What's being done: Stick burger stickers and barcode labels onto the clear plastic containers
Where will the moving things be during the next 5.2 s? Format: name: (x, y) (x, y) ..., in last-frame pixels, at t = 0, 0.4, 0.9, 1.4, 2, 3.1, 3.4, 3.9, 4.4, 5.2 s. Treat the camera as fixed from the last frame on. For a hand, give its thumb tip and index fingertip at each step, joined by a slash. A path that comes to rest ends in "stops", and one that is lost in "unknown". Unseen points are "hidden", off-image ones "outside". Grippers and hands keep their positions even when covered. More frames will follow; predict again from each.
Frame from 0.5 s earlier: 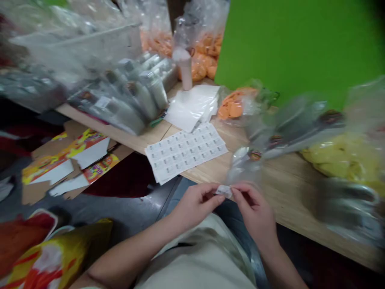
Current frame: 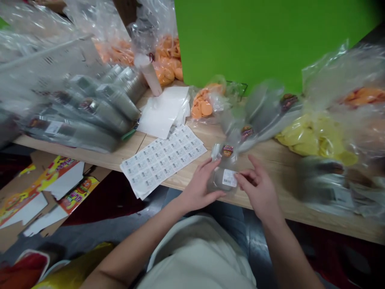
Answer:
clear plastic container with burger sticker: (224, 170) (221, 170) (221, 169) (220, 168) (215, 172) (50, 131) stops
small white barcode label: (230, 178) (223, 179) (224, 179) (222, 178) (222, 185) (53, 129) stops
small white barcode label: hidden hidden hidden hidden hidden hidden hidden hidden (141, 186) (196, 181)
left hand: (225, 197)/(221, 162) (213, 192)/(215, 175) (212, 194)/(219, 180) (215, 194)/(223, 183) (206, 187)/(211, 178) (127, 196)/(131, 196) (123, 197)/(127, 198) (139, 194)/(144, 187) (140, 194)/(144, 187) (185, 182)/(189, 178)
right hand: (235, 175)/(248, 156) (229, 175)/(240, 156) (229, 175)/(241, 156) (233, 177)/(246, 158) (223, 199)/(228, 174) unknown

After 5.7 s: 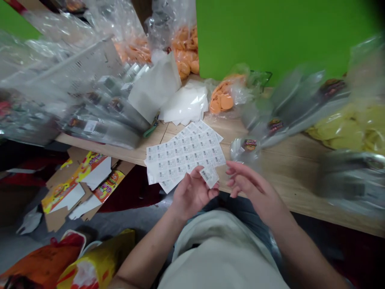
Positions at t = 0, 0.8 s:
small white barcode label: (209, 176) (265, 172)
left hand: (192, 177)/(207, 174) (235, 188)/(236, 180)
right hand: (237, 180)/(230, 170) (275, 177)/(272, 176)

